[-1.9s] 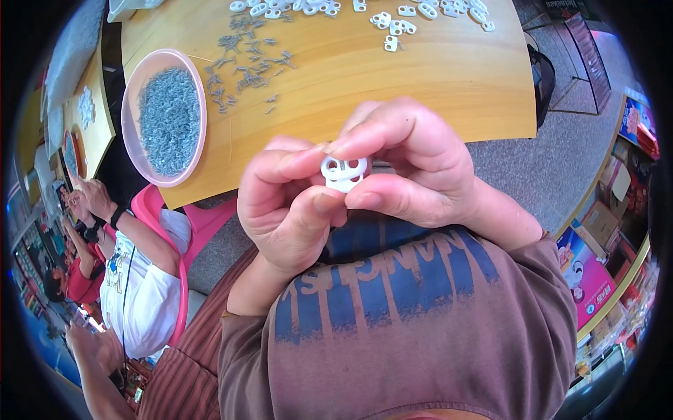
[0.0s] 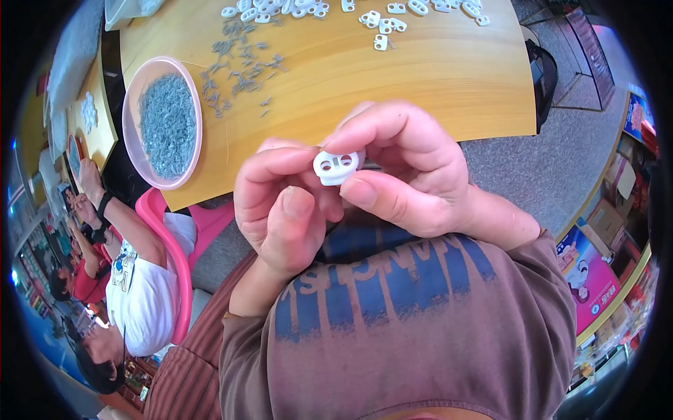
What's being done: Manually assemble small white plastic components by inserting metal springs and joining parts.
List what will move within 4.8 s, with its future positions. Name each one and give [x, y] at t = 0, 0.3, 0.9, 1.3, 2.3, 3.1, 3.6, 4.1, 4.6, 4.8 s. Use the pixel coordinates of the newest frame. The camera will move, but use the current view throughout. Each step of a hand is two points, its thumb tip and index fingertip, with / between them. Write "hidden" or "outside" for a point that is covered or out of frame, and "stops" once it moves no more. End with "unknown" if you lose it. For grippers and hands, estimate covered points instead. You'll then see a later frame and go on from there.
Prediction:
white two-hole cord lock: [336, 167] [341, 169] [344, 168] [344, 156] [346, 146] hidden hidden hidden hidden hidden
flat white two-hole plunger: [381, 42] [381, 42] [381, 42] [381, 42] [381, 42] [381, 42] [381, 42] [400, 33] [377, 59] [366, 64]
left hand: [293, 200]/[302, 149] [303, 197]/[307, 146] [323, 188]/[314, 154] [317, 170]/[318, 148] [305, 150]/[332, 132] unknown
right hand: [352, 200]/[334, 151] [355, 196]/[341, 148] [348, 183]/[343, 147] [364, 179]/[344, 139] [359, 175]/[353, 130] [367, 109]/[365, 100] [364, 149]/[370, 141] [361, 143]/[370, 134] [389, 107]/[388, 96] [413, 79]/[416, 66]

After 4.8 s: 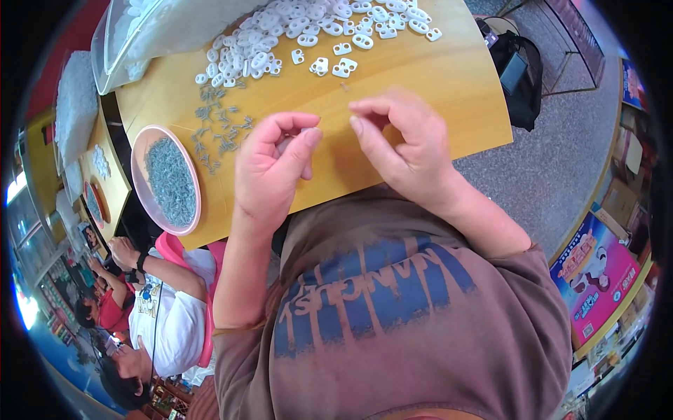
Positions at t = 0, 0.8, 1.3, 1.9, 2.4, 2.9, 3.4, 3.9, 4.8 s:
flat white two-hole plunger: [307, 128] [274, 168] [254, 195] [261, 216] [275, 218] [278, 213] [280, 215] [255, 199] [275, 187]
small metal spring: [345, 87] hidden hidden [291, 208] [290, 219] [291, 214] [284, 206] [277, 199] [286, 187]
left hand: [315, 132]/[310, 123] [282, 167]/[284, 157] [245, 198]/[254, 181] [253, 218]/[254, 204] [267, 219]/[266, 203] [269, 216]/[268, 204] [273, 220]/[270, 209] [249, 204]/[257, 193] [270, 191]/[270, 183]
right hand: [362, 122]/[359, 111] [366, 77]/[372, 74] [366, 80]/[366, 77] [303, 213]/[298, 191] [305, 226]/[297, 206] [303, 221]/[298, 202] [307, 219]/[299, 204] [299, 221]/[284, 181] [294, 193]/[297, 183]

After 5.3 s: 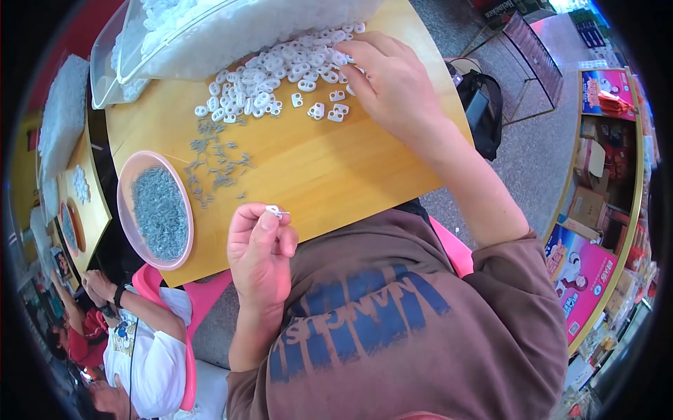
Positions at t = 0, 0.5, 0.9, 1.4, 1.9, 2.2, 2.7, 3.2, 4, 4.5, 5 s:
small metal spring: [284, 213] [285, 213] [281, 220] [284, 220] [285, 218] [280, 213] [281, 215] [282, 212] [285, 212] [287, 213] [291, 200]
white oval cord lock housing: hidden hidden hidden [323, 149] [296, 205] [291, 208] [290, 209] [290, 206] [286, 210] [287, 211] [291, 200]
left hand: [266, 216]/[268, 211] [266, 214]/[265, 210] [263, 220]/[264, 207] [262, 223]/[265, 196] [265, 227]/[254, 198] [261, 224]/[251, 197] [267, 223]/[253, 202] [271, 220]/[257, 200] [271, 221]/[258, 201] [264, 222]/[251, 200] [276, 227]/[266, 190]
right hand: [355, 65]/[350, 49] [347, 70]/[339, 60] [348, 64]/[341, 56] [342, 130]/[314, 128] [310, 186]/[287, 186] [305, 188]/[286, 186] [304, 197]/[287, 188] [301, 204]/[288, 188] [302, 212]/[282, 194] [303, 225]/[282, 194] [304, 215]/[285, 183]

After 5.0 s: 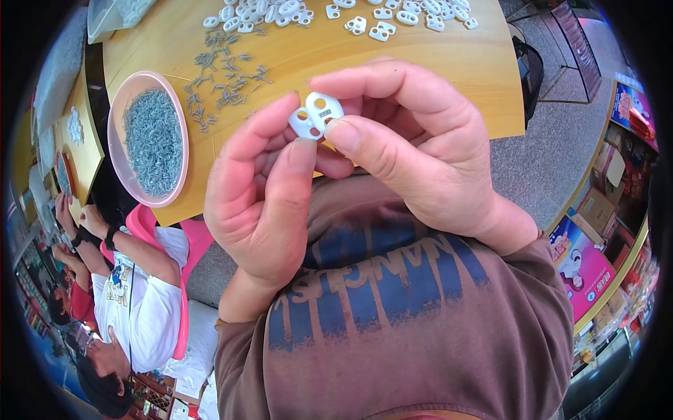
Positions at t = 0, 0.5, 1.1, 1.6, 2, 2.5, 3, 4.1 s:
flat white two-hole plunger: [304, 125] [311, 131] [320, 149] [331, 156] [337, 169] [337, 182] [333, 177] [331, 190]
small metal spring: [325, 112] [323, 115] [332, 126] [338, 134] [340, 147] [337, 159] [334, 159] [331, 172]
white oval cord lock housing: [325, 112] [322, 113] [329, 126] [335, 136] [340, 148] [337, 160] [334, 160] [332, 175]
left hand: [299, 148]/[290, 96] [320, 151]/[297, 107] [328, 168]/[292, 115] [332, 172]/[308, 122] [339, 186]/[310, 136] [337, 206]/[298, 146] [331, 199]/[296, 147] [327, 208]/[298, 166]
right hand: [342, 134]/[318, 89] [348, 127]/[309, 89] [353, 129]/[329, 101] [365, 139]/[335, 115] [368, 175]/[331, 132] [366, 205]/[328, 145] [358, 191]/[327, 138] [356, 202]/[327, 155]

